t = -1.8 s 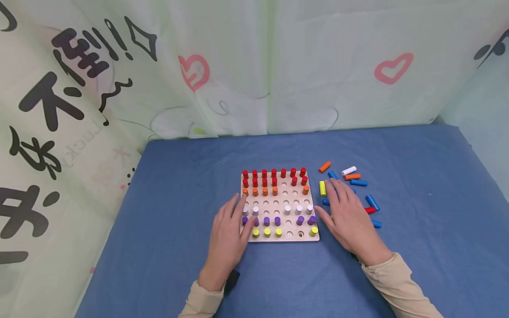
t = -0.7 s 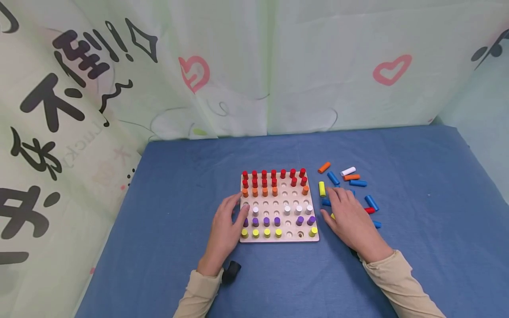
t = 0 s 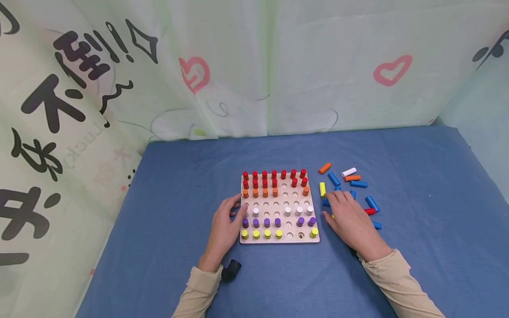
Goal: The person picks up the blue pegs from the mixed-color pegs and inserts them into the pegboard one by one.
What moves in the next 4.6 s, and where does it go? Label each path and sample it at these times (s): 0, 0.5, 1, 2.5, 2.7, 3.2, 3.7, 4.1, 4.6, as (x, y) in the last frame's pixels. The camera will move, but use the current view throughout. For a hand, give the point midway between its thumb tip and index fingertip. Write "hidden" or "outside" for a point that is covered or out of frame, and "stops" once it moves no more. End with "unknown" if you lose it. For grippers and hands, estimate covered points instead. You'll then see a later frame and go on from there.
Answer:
blue peg: (326, 203) (326, 203) (326, 203) (326, 204) (326, 204) (325, 202) (322, 199) (318, 196) (313, 193)
right hand: (330, 205) (329, 205) (329, 206) (329, 206) (330, 206) (327, 204) (324, 201) (320, 198) (316, 195)

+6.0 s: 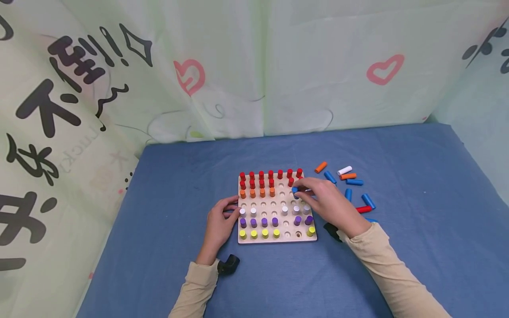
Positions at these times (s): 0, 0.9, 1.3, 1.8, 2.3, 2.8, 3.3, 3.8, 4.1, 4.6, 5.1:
blue peg: (295, 192) (284, 195) (280, 194) (274, 194) (269, 193) (264, 192) (258, 193) (251, 195) (249, 196) (246, 199) (243, 198)
right hand: (300, 192) (290, 196) (285, 195) (280, 194) (275, 192) (269, 193) (264, 194) (257, 195) (255, 196) (251, 198) (249, 198)

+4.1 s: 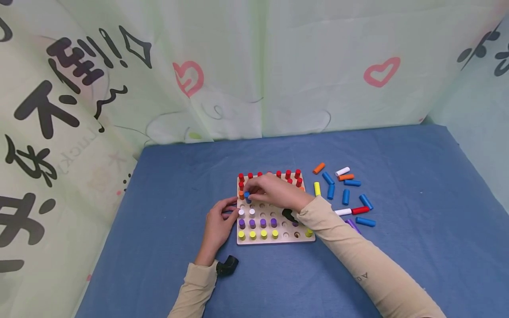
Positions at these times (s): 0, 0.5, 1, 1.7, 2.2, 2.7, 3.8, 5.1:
right hand: (253, 197) (250, 199) (248, 199) (246, 201) (245, 203) (245, 204) (248, 202) (265, 197)

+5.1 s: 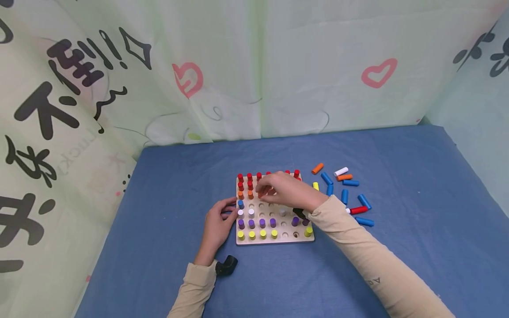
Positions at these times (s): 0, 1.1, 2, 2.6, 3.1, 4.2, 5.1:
right hand: (265, 197) (282, 193) (300, 190) (309, 189) (317, 187) (326, 184) (330, 185)

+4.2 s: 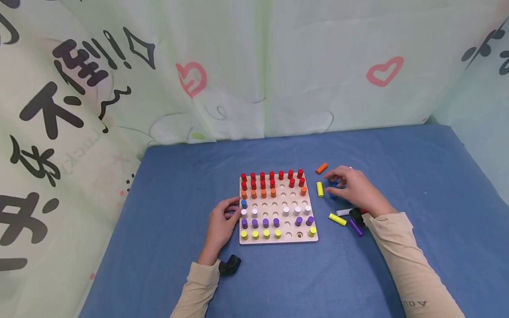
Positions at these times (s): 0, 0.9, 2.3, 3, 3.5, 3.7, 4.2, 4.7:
blue peg: (333, 191) (333, 191) (330, 189) (328, 189) (326, 186) (323, 185) (319, 185) (315, 184)
right hand: (330, 184) (334, 185) (333, 190) (333, 188) (330, 187) (328, 186) (323, 183) (318, 183)

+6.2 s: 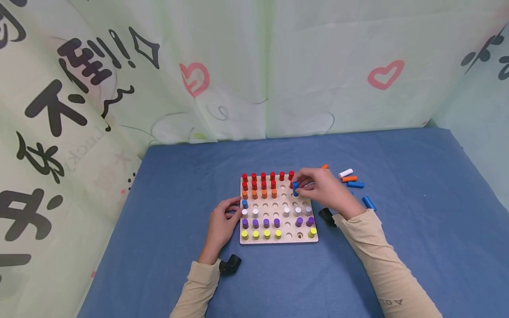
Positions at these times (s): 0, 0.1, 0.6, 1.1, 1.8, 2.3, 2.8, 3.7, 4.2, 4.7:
blue peg: (295, 189) (294, 189) (288, 190) (282, 192) (274, 193) (270, 194) (265, 196) (256, 201) stops
right hand: (301, 187) (299, 187) (293, 189) (288, 190) (280, 192) (275, 194) (270, 197) (262, 202) stops

